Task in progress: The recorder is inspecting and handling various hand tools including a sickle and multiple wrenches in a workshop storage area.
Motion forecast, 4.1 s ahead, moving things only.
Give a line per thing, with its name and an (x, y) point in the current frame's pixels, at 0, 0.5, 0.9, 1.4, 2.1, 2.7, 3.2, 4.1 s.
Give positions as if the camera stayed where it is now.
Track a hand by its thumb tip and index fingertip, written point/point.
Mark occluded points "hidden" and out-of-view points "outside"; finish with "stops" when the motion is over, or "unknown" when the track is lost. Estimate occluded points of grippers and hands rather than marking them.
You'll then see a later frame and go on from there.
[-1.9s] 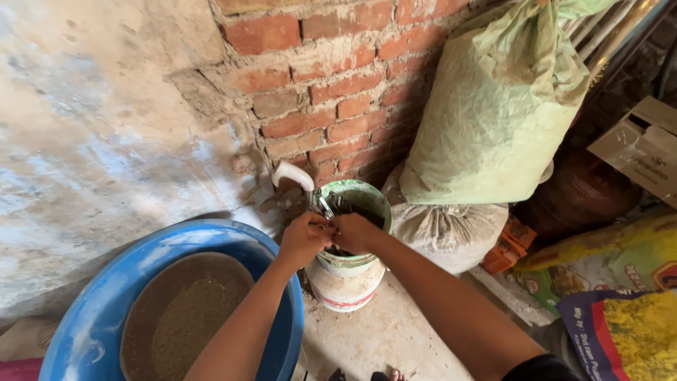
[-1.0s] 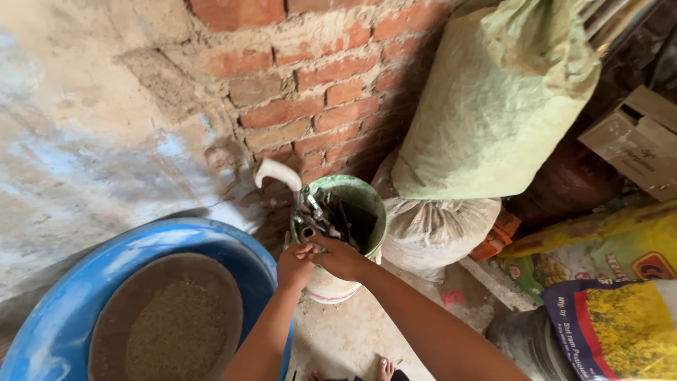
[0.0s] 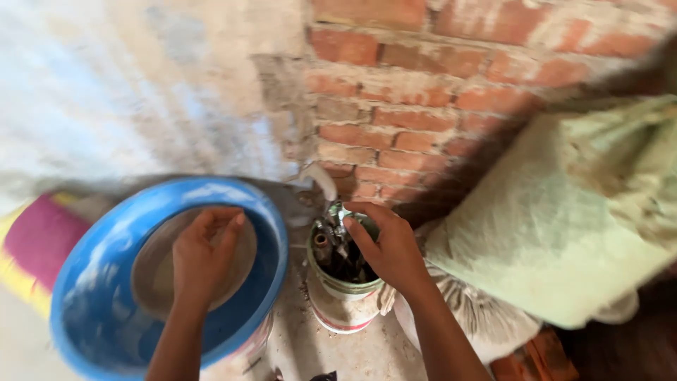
left hand: (239, 218)/(237, 213) (62, 298)/(77, 287) outside unknown
right hand: (348, 220)/(348, 204) (211, 255)/(205, 232) outside outside unknown

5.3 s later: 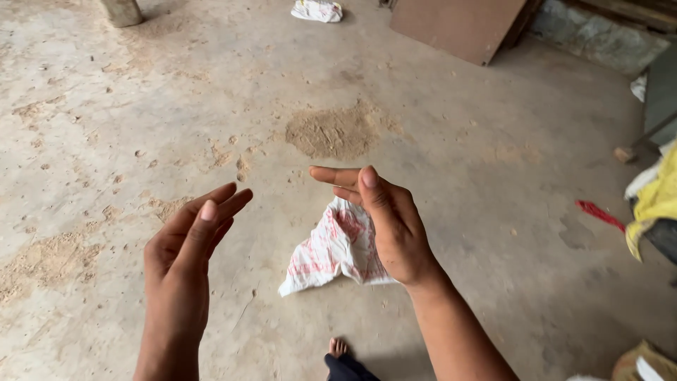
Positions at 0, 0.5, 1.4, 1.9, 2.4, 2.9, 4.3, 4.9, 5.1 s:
left hand: (212, 201)/(233, 188) (113, 250)/(163, 224) outside outside outside outside outside outside outside
right hand: (377, 173)/(321, 176) (254, 180)/(249, 194) (27, 188)/(10, 187) outside outside outside outside (16, 14)/(12, 33) (39, 12)/(33, 29)

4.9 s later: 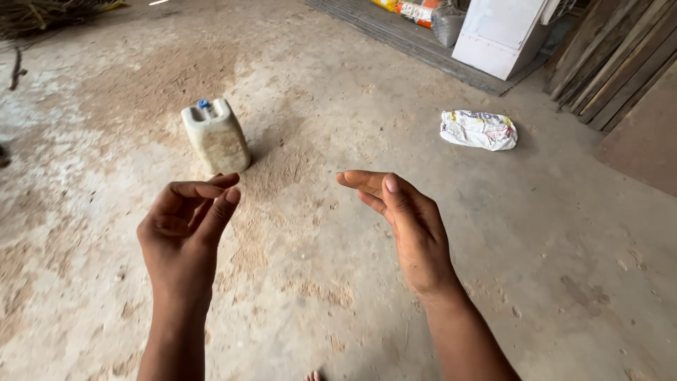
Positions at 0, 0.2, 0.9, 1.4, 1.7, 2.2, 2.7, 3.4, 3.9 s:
left hand: (231, 194)/(222, 194) (247, 186)/(240, 180) (333, 92)/(339, 99) (387, 38)/(391, 43) (400, 19)/(403, 25) outside outside outside outside
right hand: (395, 180)/(350, 179) (427, 179)/(380, 178) (490, 111)/(447, 112) (526, 60)/(490, 58) (524, 35)/(493, 33) outside outside outside outside

